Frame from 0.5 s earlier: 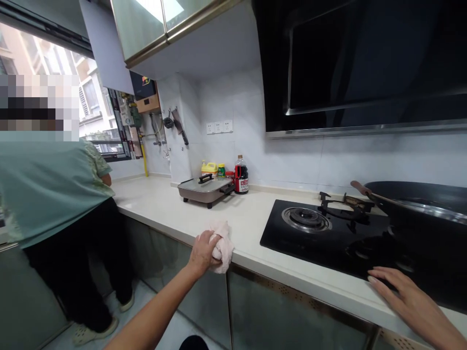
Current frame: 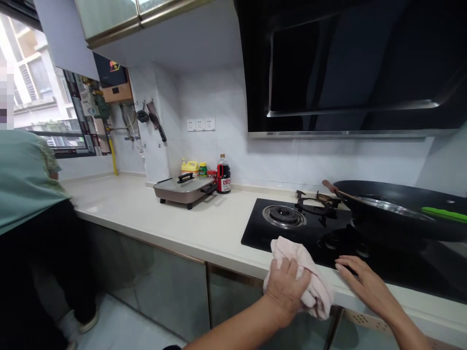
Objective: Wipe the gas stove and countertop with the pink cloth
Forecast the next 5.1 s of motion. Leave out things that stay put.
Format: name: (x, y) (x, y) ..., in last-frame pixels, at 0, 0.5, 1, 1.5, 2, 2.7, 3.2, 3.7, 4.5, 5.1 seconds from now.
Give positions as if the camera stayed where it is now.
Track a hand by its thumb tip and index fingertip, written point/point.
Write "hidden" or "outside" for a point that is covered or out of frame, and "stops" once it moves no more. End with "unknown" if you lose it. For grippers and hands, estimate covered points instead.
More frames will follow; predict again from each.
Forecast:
pink cloth: (301, 276) (298, 261) (259, 268) (385, 302) (372, 298) (352, 290) outside (432, 271) (424, 266) (399, 254)
left hand: (311, 299)/(304, 268) (306, 306)/(308, 270) (241, 231)/(241, 230) (246, 235)/(242, 236) (250, 234)/(245, 235) (247, 233)/(243, 237) (247, 234)/(243, 237) stops
right hand: (337, 266)/(333, 264) (297, 294)/(293, 258) (253, 282)/(249, 248) (391, 303)/(390, 280) (371, 287)/(377, 274) (350, 278)/(350, 260) outside (420, 282)/(415, 271) (376, 241)/(374, 236) (399, 251)/(395, 248)

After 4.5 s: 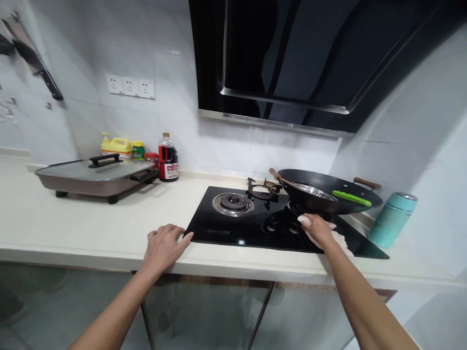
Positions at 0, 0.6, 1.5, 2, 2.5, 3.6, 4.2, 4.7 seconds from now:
pink cloth: (328, 237) (315, 230) (274, 212) (273, 214) (268, 209) (278, 242) (317, 227) (292, 218)
right hand: (303, 222)/(301, 218) (316, 229)/(313, 226) (273, 211)/(274, 209) (285, 226)/(276, 214) (271, 219)/(269, 207) (285, 251)/(279, 242) (315, 224)/(319, 219) (291, 216)/(286, 216)

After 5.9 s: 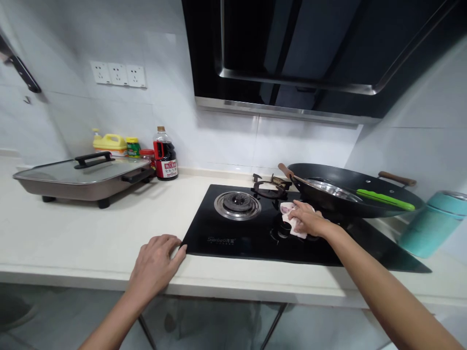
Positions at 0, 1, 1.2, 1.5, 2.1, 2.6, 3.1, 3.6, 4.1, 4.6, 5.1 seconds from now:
pink cloth: (295, 218) (318, 224) (336, 237) (353, 247) (264, 248) (252, 255) (389, 261) (244, 272) (293, 295) (403, 301) (296, 301)
right hand: (299, 230)/(289, 221) (309, 219)/(311, 219) (328, 228)/(329, 224) (340, 235)/(344, 232) (256, 255)/(260, 238) (254, 264)/(250, 252) (392, 265)/(392, 252) (242, 287)/(244, 265) (300, 315)/(306, 317) (398, 314)/(412, 290) (274, 306)/(274, 291)

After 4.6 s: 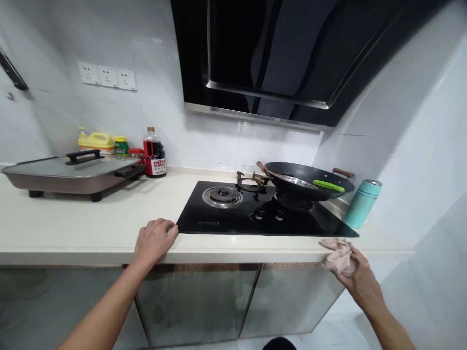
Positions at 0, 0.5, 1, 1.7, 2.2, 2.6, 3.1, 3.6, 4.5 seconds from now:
pink cloth: (339, 257) (266, 262) (198, 261) (239, 239) (256, 234) (227, 230) (186, 227) (225, 207) (236, 212)
left hand: (175, 226)/(173, 229) (175, 228)/(175, 230) (174, 228)/(174, 231) (240, 262)/(237, 235) (279, 256)/(276, 234) (232, 246)/(238, 235) (189, 228)/(189, 215) (240, 209)/(238, 202) (249, 216)/(249, 212)
right hand: (336, 266)/(345, 249) (250, 269)/(250, 257) (202, 259)/(205, 244) (256, 240)/(252, 237) (293, 231)/(291, 229) stops

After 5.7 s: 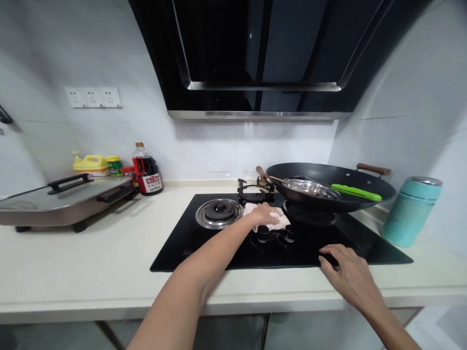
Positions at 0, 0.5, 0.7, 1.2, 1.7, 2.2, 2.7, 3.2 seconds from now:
pink cloth: (267, 217) (273, 220) (270, 228) (274, 229) (267, 216) (298, 228) (327, 262) (315, 274)
left hand: (277, 223)/(280, 216) (279, 228)/(284, 220) (268, 232)/(273, 233) (270, 244)/(279, 240) (277, 226)/(271, 209) (321, 243)/(315, 230) (360, 303)/(348, 267) (349, 330)/(330, 283)
right hand: (323, 258)/(321, 255) (325, 258)/(321, 254) (324, 258)/(321, 254) (325, 258)/(322, 254) (325, 258)/(322, 255) (344, 255)/(346, 245) (364, 248)/(345, 242) (337, 248)/(334, 249)

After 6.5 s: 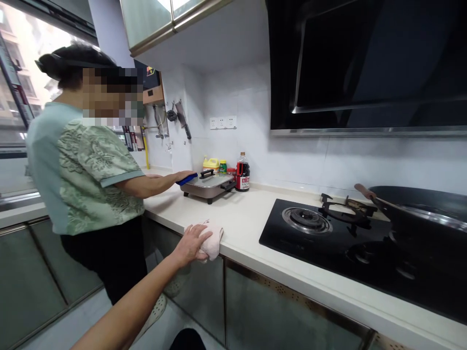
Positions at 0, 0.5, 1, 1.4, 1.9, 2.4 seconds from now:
pink cloth: (209, 240) (262, 263) (345, 298) (335, 290) (281, 269) (366, 302)
left hand: (206, 255)/(212, 235) (266, 287)/(270, 257) (357, 326)/(355, 297) (343, 318)/(344, 292) (249, 226)/(247, 224) (250, 229)/(247, 229)

